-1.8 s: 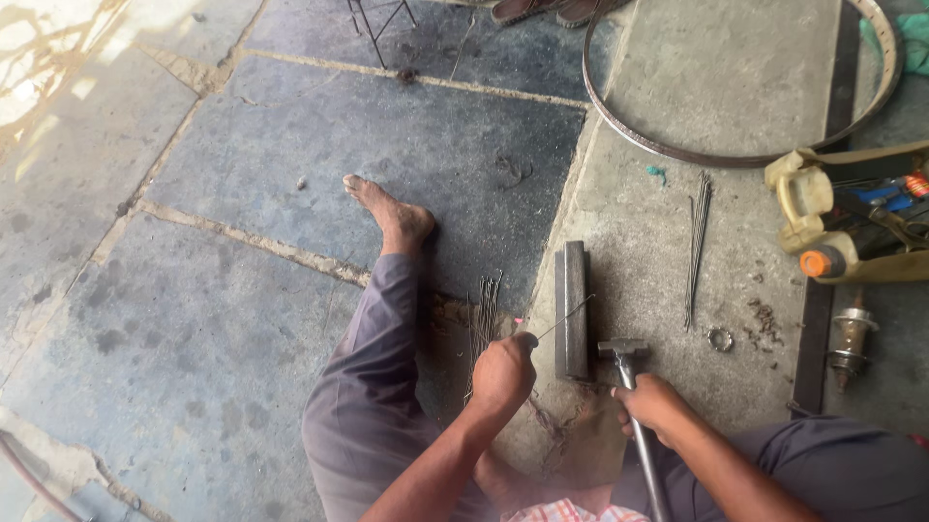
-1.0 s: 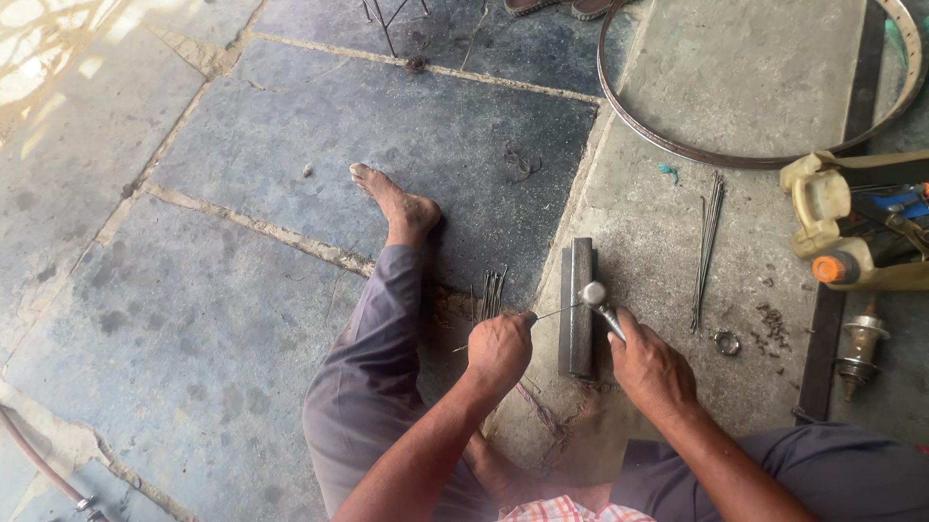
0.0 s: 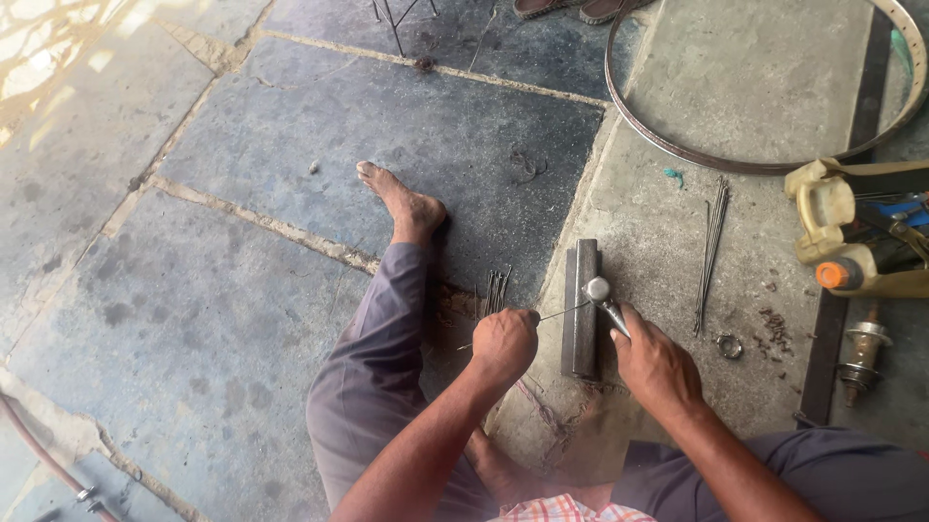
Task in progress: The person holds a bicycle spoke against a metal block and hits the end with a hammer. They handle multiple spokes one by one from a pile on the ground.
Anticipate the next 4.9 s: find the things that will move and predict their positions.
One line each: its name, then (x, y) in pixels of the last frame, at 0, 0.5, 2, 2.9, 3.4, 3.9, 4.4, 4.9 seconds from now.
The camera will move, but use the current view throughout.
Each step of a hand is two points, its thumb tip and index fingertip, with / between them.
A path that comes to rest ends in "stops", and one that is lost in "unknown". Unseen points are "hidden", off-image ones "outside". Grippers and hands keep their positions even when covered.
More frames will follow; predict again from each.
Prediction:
steel hammer: (639, 349) (638, 351) (638, 351) (644, 352) (660, 387) (646, 411) (646, 411) (646, 383)
thin metal bicycle spoke: (528, 323) (530, 322) (533, 326) (533, 329) (572, 351) (580, 387) (581, 359) (583, 331)
left hand: (520, 326)/(528, 330) (524, 322)/(528, 334) (523, 329)/(535, 326) (525, 329)/(531, 332) (566, 366)/(575, 367) (581, 378)/(588, 379) (587, 405)/(593, 414) (582, 395)/(588, 401)
right hand: (618, 335)/(626, 305) (622, 340)/(630, 315) (618, 335)/(624, 314) (619, 332)/(629, 308) (638, 349)/(635, 348) (592, 352)/(601, 360) (605, 343)/(621, 342) (621, 357)/(626, 363)

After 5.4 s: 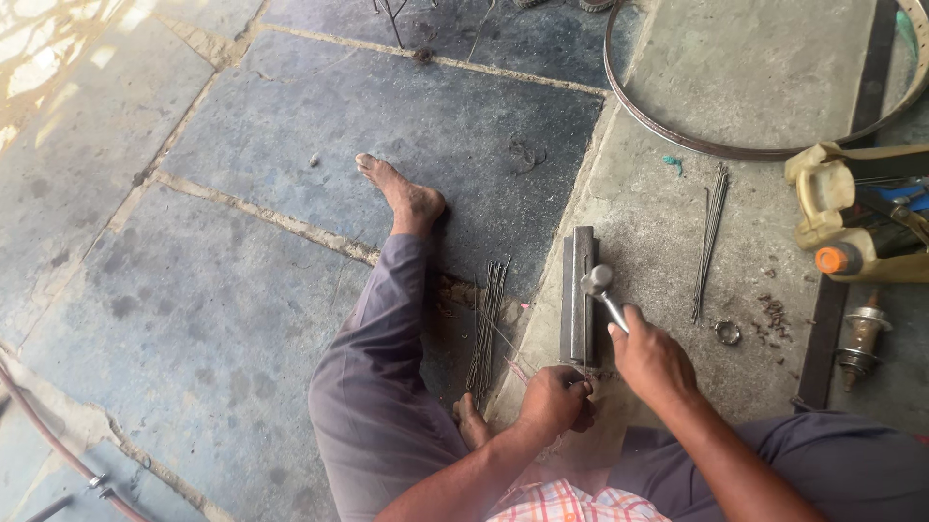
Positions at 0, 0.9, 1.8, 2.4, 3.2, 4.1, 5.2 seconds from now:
steel hammer: (639, 344) (641, 343) (642, 335) (650, 339) (666, 324) (661, 329) (624, 291)
thin metal bicycle spoke: (585, 322) (584, 324) (582, 321) (575, 299) stops
left hand: (584, 385)/(590, 391) (579, 391)/(586, 398) (575, 387)/(585, 396) (580, 355)/(582, 361) (574, 355)/(574, 364) (575, 366)/(580, 372) (579, 363)/(582, 373)
right hand: (616, 329)/(628, 315) (618, 328)/(629, 316) (618, 317)/(629, 315) (627, 318)/(640, 315) (643, 301)/(653, 300) (636, 307)/(647, 303) (609, 276)/(619, 272)

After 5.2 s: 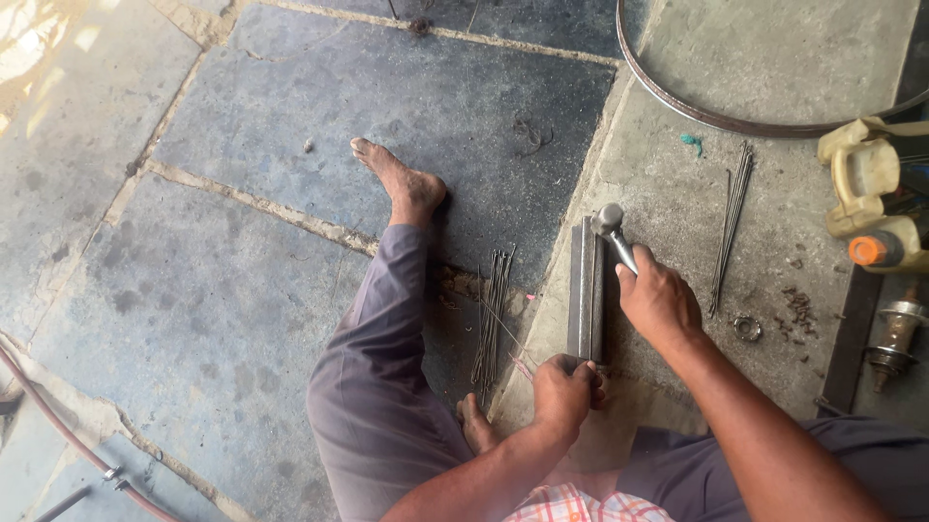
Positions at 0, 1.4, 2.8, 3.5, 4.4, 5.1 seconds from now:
steel hammer: (642, 287) (679, 346) (646, 305) (653, 281) (652, 275) (652, 285)
right hand: (625, 268)/(635, 263) (648, 313)/(656, 322) (624, 294)/(637, 281) (630, 266)/(640, 257) (630, 255)/(639, 253) (629, 273)/(640, 272)

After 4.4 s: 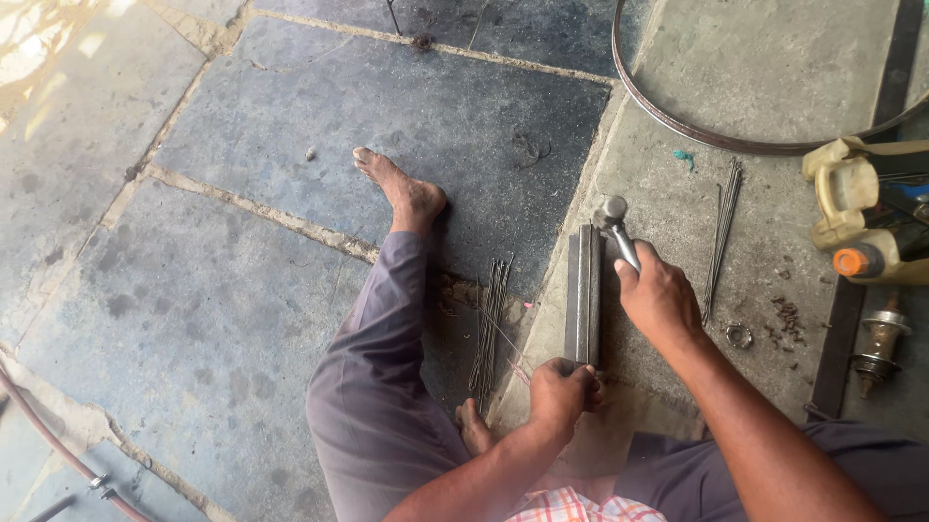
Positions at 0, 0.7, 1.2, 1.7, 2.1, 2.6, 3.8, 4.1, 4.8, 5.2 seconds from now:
steel hammer: (644, 283) (644, 293) (652, 298) (649, 287) (647, 294) (647, 304) (667, 388) (667, 388) (667, 388) (663, 364)
thin metal bicycle spoke: (589, 299) (591, 298) (594, 297) (592, 298) (593, 299) (592, 298) (625, 316) (622, 323) (597, 314) (596, 317)
left hand: (589, 366)/(591, 372) (591, 364)/(591, 371) (593, 363)/(592, 372) (593, 364)/(590, 370) (594, 364)/(591, 371) (594, 364)/(591, 373) (622, 391)/(618, 392) (578, 360)/(588, 369) (600, 385)/(597, 400) (600, 378)/(602, 389)
right hand: (623, 263)/(632, 262) (623, 280)/(633, 280) (629, 276)/(638, 277) (624, 267)/(634, 265) (622, 273)/(634, 269) (623, 287)/(636, 279) (618, 321)/(620, 324) (630, 314)/(623, 304) (638, 319)/(655, 295) (639, 334)/(644, 337)

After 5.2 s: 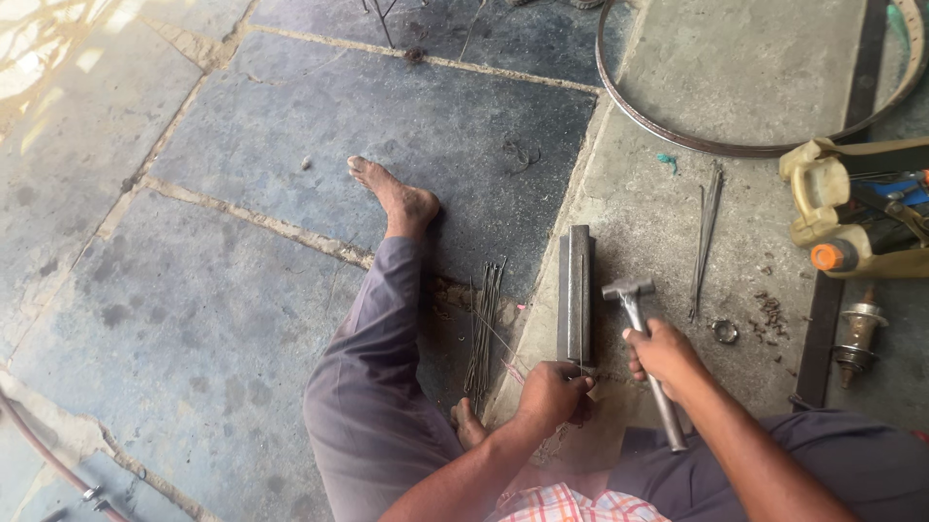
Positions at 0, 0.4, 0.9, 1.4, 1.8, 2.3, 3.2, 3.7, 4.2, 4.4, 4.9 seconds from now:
steel hammer: (649, 362) (636, 318) (633, 310) (639, 339) (660, 394) (639, 412) stops
thin metal bicycle spoke: (582, 316) (581, 316) (582, 319) (582, 321) (586, 318) (631, 295) (695, 262) (702, 242) stops
thin metal bicycle spoke: hidden hidden hidden hidden hidden hidden (495, 337) (563, 340) (605, 295) (591, 306) (605, 316)
left hand: (588, 377)/(590, 388) (591, 378)/(592, 388) (590, 384)/(591, 394) (588, 383)/(590, 395) (595, 382)/(595, 393) (499, 326)/(528, 345) (505, 352)/(503, 362) (557, 361)/(555, 367) (580, 393)/(573, 400) (579, 396)/(576, 402) (568, 418)/(565, 420)
right hand: (626, 334)/(630, 337) (617, 305)/(626, 267) (618, 304)/(625, 267) (623, 331)/(629, 290) (635, 362)/(640, 355) (669, 345)/(656, 315) (698, 265)/(716, 269) (557, 337)/(558, 320) (603, 288)/(598, 288) (587, 313)/(582, 315) (646, 238)/(636, 241)

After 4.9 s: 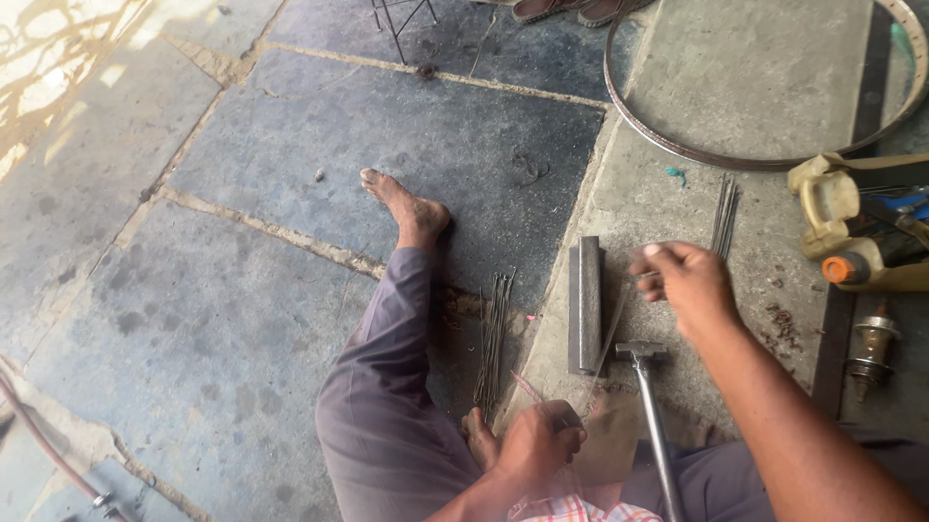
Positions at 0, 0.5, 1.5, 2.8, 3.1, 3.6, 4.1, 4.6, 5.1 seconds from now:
steel hammer: (653, 425) (648, 422) (633, 321) (656, 370) (649, 358) (643, 355) (641, 330) (673, 413) (673, 413)
thin metal bicycle spoke: (613, 331) (583, 329) (587, 328) (583, 318) (588, 318) (588, 319) (589, 318) (615, 324) (595, 339)
left hand: (578, 433)/(574, 436) (584, 401)/(581, 406) (584, 402)/(582, 407) (588, 379)/(594, 389) (588, 380)/(595, 392) (587, 382)/(597, 389) (588, 381)/(595, 384) (611, 384)/(610, 383) (573, 387)/(575, 389)
right hand: (652, 253)/(642, 256) (624, 383)/(629, 395) (617, 301)/(625, 276) (627, 343)/(637, 335) (620, 339)/(630, 314) (623, 340)/(624, 317) (621, 314)/(627, 299) (610, 358)/(608, 351) (592, 350)/(576, 336)

